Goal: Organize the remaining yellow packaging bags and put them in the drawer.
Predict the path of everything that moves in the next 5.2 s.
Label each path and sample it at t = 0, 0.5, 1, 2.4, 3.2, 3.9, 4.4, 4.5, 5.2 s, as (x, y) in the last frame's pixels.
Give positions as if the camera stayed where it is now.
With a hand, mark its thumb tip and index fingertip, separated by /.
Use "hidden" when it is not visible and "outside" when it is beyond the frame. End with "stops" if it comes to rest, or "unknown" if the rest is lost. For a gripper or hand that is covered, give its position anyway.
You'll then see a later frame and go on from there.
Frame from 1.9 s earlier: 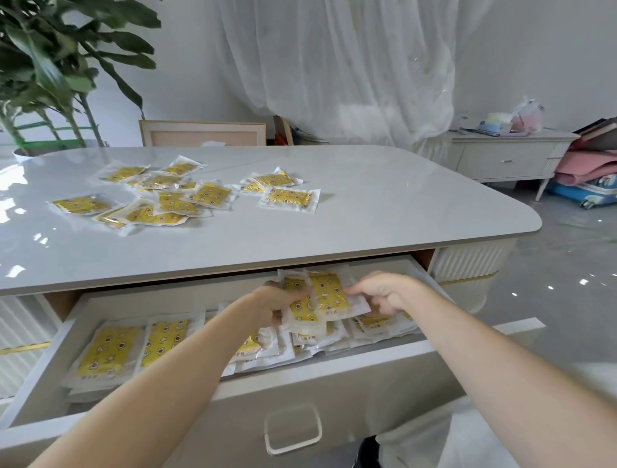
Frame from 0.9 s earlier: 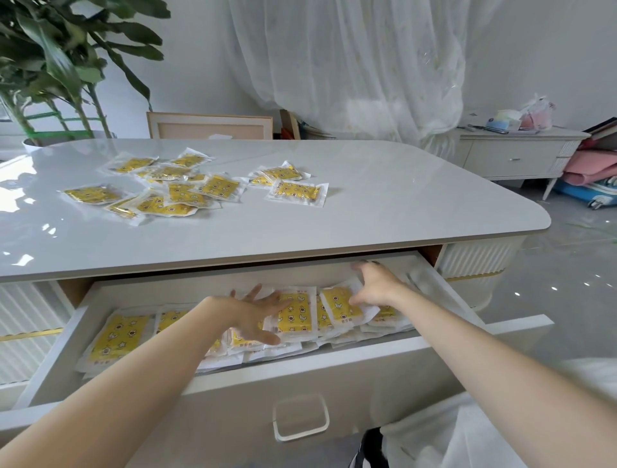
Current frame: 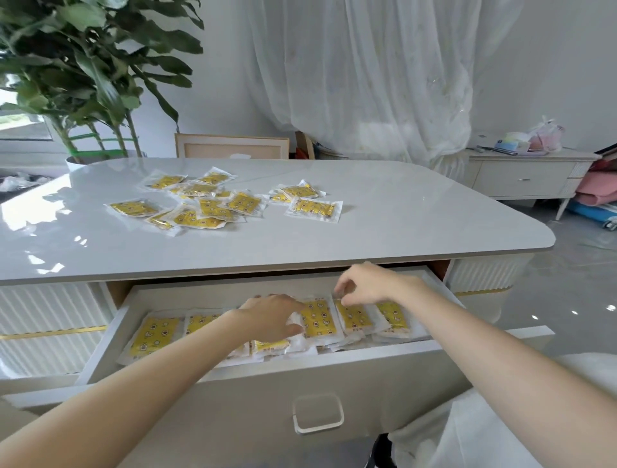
yellow packaging bag: (244, 204) (244, 204) (244, 204) (232, 228) (238, 231) (220, 180) (216, 208) (220, 212) (219, 217)
yellow packaging bag: (314, 208) (314, 208) (308, 203) (285, 213) (285, 213) (285, 213) (298, 231) (299, 232) (238, 187)
yellow packaging bag: (215, 210) (215, 210) (212, 207) (199, 239) (207, 239) stops
yellow packaging bag: (198, 221) (198, 221) (201, 223) (182, 251) (192, 252) stops
pair of yellow packaging bags: (296, 193) (296, 193) (296, 193) (285, 209) (278, 213) stops
yellow packaging bag: (164, 222) (164, 222) (158, 217) (137, 241) stops
left hand: (305, 324)/(310, 300) (240, 237)/(247, 226) (228, 212)/(222, 192) (215, 239)/(196, 216) (205, 243)/(222, 220) (218, 195)/(219, 201) (216, 217)/(211, 209) (218, 221)/(211, 209) (224, 225)/(230, 214)
right hand: (340, 300)/(332, 291) (293, 232)/(288, 224) (275, 209)/(284, 191) (232, 241)/(261, 224) (238, 224)/(260, 223) (234, 165)/(235, 171) (310, 244)/(303, 221) (301, 248)/(305, 222) (250, 194)/(263, 188)

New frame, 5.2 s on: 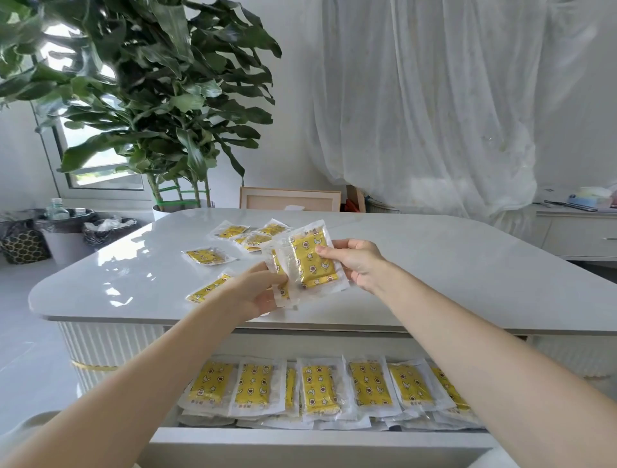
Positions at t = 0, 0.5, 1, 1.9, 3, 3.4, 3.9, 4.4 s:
yellow packaging bag: (282, 273) (258, 261) (214, 255) (282, 310) (343, 382) (345, 377) (291, 368) (234, 378)
yellow packaging bag: (313, 257) (262, 250) (216, 248) (292, 300) (355, 374) (360, 373) (361, 370) (322, 371)
yellow packaging bag: (270, 294) (270, 294) (263, 290) (346, 315) (481, 385) (462, 401) hidden hidden
left hand: (287, 282)/(293, 271) (264, 259)/(253, 254) (226, 257)/(219, 250) (290, 310)/(276, 290) (348, 385)/(349, 382) (356, 377)/(351, 375) (300, 371)/(293, 370) (223, 372)/(214, 338)
right hand: (313, 254)/(325, 249) (305, 248)/(301, 249) (259, 287)/(265, 301) (346, 310)/(343, 303) (493, 366)/(489, 354) (377, 356)/(379, 370) (369, 369)/(370, 366) (331, 365)/(333, 365)

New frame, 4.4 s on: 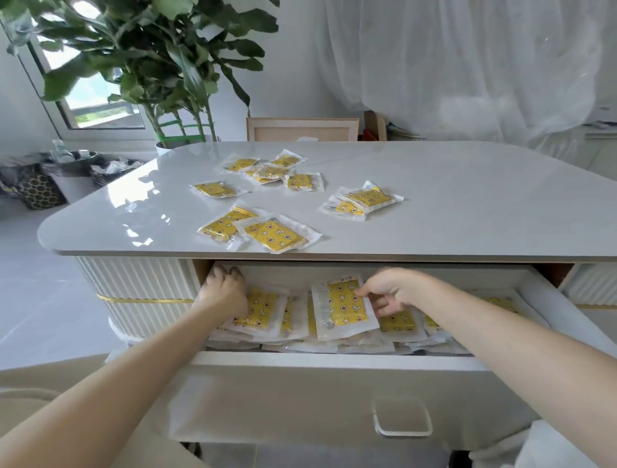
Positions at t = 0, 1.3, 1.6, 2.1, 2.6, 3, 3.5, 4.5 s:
yellow packaging bag: (345, 302) (396, 317) (395, 310) stops
yellow packaging bag: (274, 234) (274, 234) (274, 234) (286, 242) (304, 239) (301, 232) (298, 210) (314, 284)
pair of yellow packaging bags: (362, 201) (362, 201) (362, 201) (356, 204) (369, 215) (371, 211) (378, 203) (370, 229)
left hand: (245, 304)/(232, 272) (320, 313)/(322, 289) (314, 254)/(308, 258) (299, 273)/(303, 230) (306, 225)/(310, 212) (318, 236)/(304, 208) (300, 191)/(286, 194) (323, 267)/(307, 263)
right hand: (355, 296)/(356, 296) (375, 327)/(354, 293) (355, 264)/(348, 261) (345, 216)/(347, 191) (352, 200)/(364, 199) (347, 222)/(378, 205) (379, 194)/(391, 196) (362, 228)/(367, 224)

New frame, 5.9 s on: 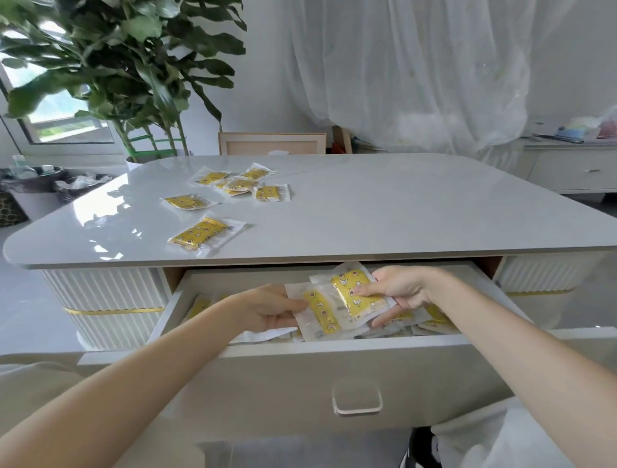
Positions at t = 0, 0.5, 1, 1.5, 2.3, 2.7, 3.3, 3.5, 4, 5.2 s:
yellow packaging bag: (321, 311) (303, 305) (312, 311) (290, 312) stops
pair of yellow packaging bags: (358, 292) (429, 296) (432, 306) (436, 304) hidden hidden hidden hidden hidden hidden
yellow packaging bag: (201, 234) (201, 234) (201, 234) (201, 234) (215, 222) (215, 221) (199, 222) (199, 222) (213, 228) (236, 243)
yellow packaging bag: (187, 202) (187, 202) (187, 202) (187, 202) (187, 202) (187, 202) (182, 197) (183, 201) (218, 207) (250, 209)
yellow packaging bag: (269, 193) (269, 193) (269, 193) (269, 193) (268, 190) (268, 192) (276, 195) (279, 196) (285, 208) (306, 225)
left hand: (309, 304)/(316, 304) (288, 292)/(285, 284) (310, 322)/(322, 300) (308, 271)/(315, 259) (234, 232)/(223, 209) (228, 226)/(219, 198) (206, 202)/(191, 196) (207, 204)/(195, 205) (227, 205)/(215, 206) (253, 227)/(235, 197)
right hand: (352, 293)/(353, 304) (436, 297)/(439, 292) (419, 329)/(412, 299) (342, 264)/(332, 256) (260, 206)/(263, 189) (245, 188)/(254, 196) (264, 194)/(266, 193) (266, 195)/(273, 195) (276, 210)/(278, 206) (295, 230)/(321, 211)

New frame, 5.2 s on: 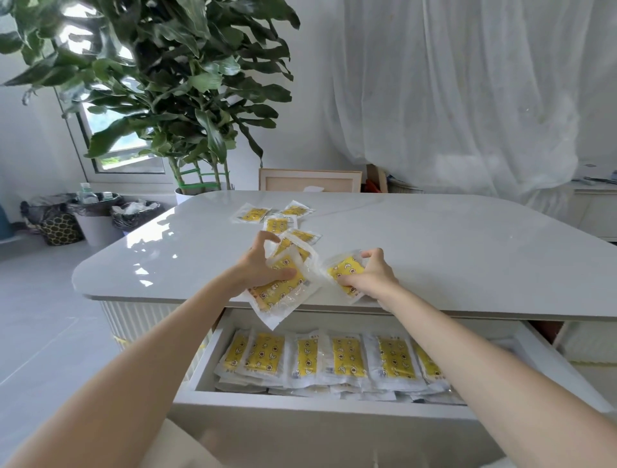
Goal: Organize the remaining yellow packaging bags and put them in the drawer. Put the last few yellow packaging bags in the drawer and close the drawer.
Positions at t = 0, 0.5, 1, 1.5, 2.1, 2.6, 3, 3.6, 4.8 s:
yellow packaging bag: (277, 286) (252, 341) (233, 372) (222, 403) (258, 365) (307, 360) (360, 365) (379, 374) (381, 369)
yellow packaging bag: (292, 252) (289, 300) (278, 356) (269, 386) (278, 375) (277, 345) (245, 357) (246, 368) (242, 362)
yellow packaging bag: (348, 273) (335, 326) (321, 356) (292, 352) (290, 363) (288, 373) stops
left hand: (295, 272)/(279, 241) (278, 324)/(270, 324) (262, 372)/(255, 371) (249, 394)/(245, 403) (273, 344)/(265, 356) (292, 345)/(286, 357) (246, 361)/(243, 357) (260, 413)/(292, 358) (307, 414)/(303, 346)
right hand: (336, 276)/(363, 258) (330, 322)/(348, 313) (324, 353)/(329, 354) (300, 358)/(302, 361) (287, 343)/(288, 360) (322, 354)/(324, 354) (375, 355)/(375, 357) (378, 377)/(366, 336) (333, 403)/(312, 351)

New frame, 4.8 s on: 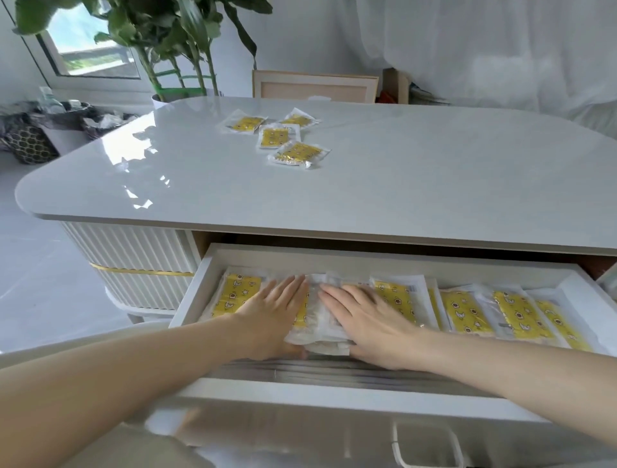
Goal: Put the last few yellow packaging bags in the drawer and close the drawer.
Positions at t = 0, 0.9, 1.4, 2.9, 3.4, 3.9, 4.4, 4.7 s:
yellow packaging bag: (247, 124) (247, 124) (247, 124) (244, 124) (266, 158) (269, 184) (278, 185) (282, 191)
yellow packaging bag: (299, 153) (299, 153) (299, 153) (290, 156) (345, 183) (391, 208) (388, 187) (362, 148)
yellow packaging bag: (276, 137) (276, 137) (276, 137) (276, 135) (314, 161) (339, 187) stops
left hand: (312, 349)/(307, 278) (280, 357)/(291, 271) (335, 243)/(333, 230) (251, 136)/(251, 133) (266, 171)/(268, 179) (263, 176)/(257, 167) (284, 195)/(269, 171) (281, 193)/(271, 180)
right hand: (340, 337)/(317, 284) (328, 361)/(307, 289) (352, 240)/(339, 234) (266, 153)/(270, 145) (315, 183)/(312, 178) (357, 215)/(374, 183) (360, 213)/(389, 178) (341, 156)/(361, 154)

